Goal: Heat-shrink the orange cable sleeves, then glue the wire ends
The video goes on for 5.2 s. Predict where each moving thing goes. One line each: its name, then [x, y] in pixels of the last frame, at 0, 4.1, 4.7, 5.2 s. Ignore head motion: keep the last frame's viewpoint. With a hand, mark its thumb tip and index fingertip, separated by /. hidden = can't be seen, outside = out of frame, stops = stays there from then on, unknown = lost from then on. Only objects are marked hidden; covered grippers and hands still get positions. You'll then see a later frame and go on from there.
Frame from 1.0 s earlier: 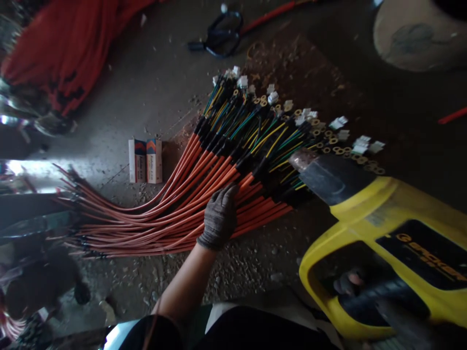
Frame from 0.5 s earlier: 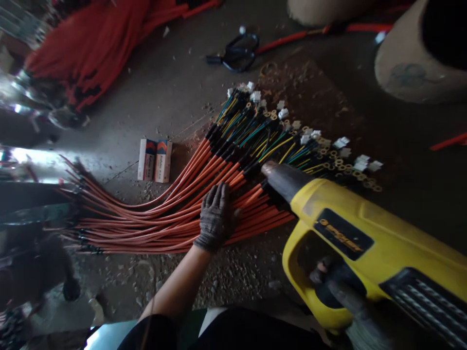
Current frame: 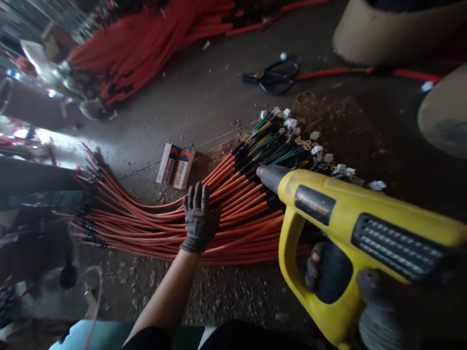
bundle of orange cables: [208, 214] [208, 214] [208, 214] [220, 206]
left hand: [219, 204]/[207, 186] [239, 181]/[234, 164] [250, 147]/[246, 139] [255, 141]/[255, 135]
right hand: [354, 262]/[327, 251] [306, 284]/[294, 269] [314, 274]/[300, 261] [315, 274]/[301, 262]

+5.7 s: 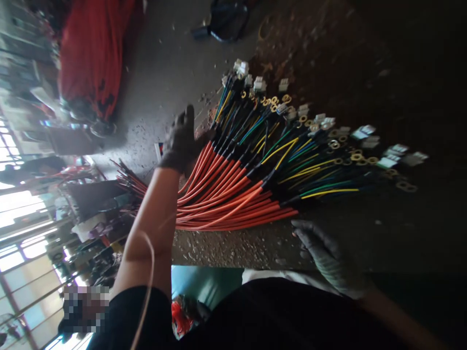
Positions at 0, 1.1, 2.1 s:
bundle of orange cables: [215, 194] [191, 214] [210, 205]
left hand: [213, 133]/[192, 107] [231, 200]/[237, 190] [231, 199]/[231, 194]
right hand: [302, 232]/[293, 226] [232, 286]/[234, 274] [280, 139]/[303, 149]

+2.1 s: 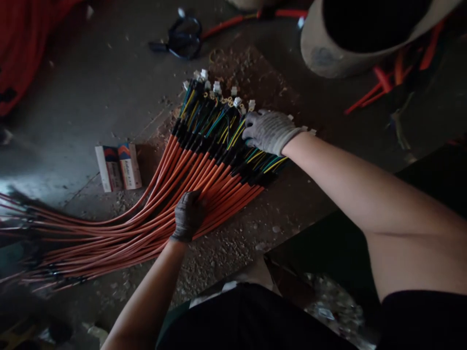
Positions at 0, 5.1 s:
bundle of orange cables: [182, 199] [126, 257]
left hand: [202, 197]/[200, 193] [85, 260]/[96, 253]
right hand: [238, 127]/[254, 138] [96, 238]/[110, 232]

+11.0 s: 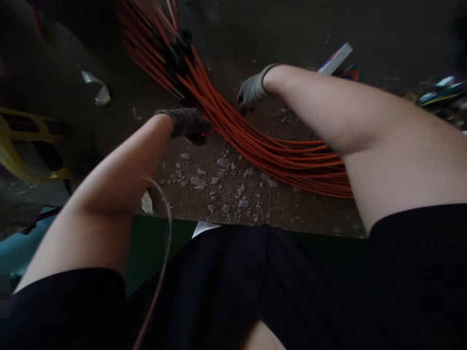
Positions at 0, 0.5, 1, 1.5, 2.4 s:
bundle of orange cables: [270, 154] [286, 162] [295, 155] stops
red tie string: hidden [231, 92] [223, 87] [273, 76] [237, 112]
left hand: [213, 124]/[209, 130] [241, 131]/[246, 124] [232, 118]/[236, 119] [239, 104]/[234, 107] [228, 131]/[223, 137]
right hand: [244, 103]/[245, 109] [246, 126]/[245, 132] [243, 148]/[245, 124] [241, 80]/[236, 103] [248, 94]/[250, 105]

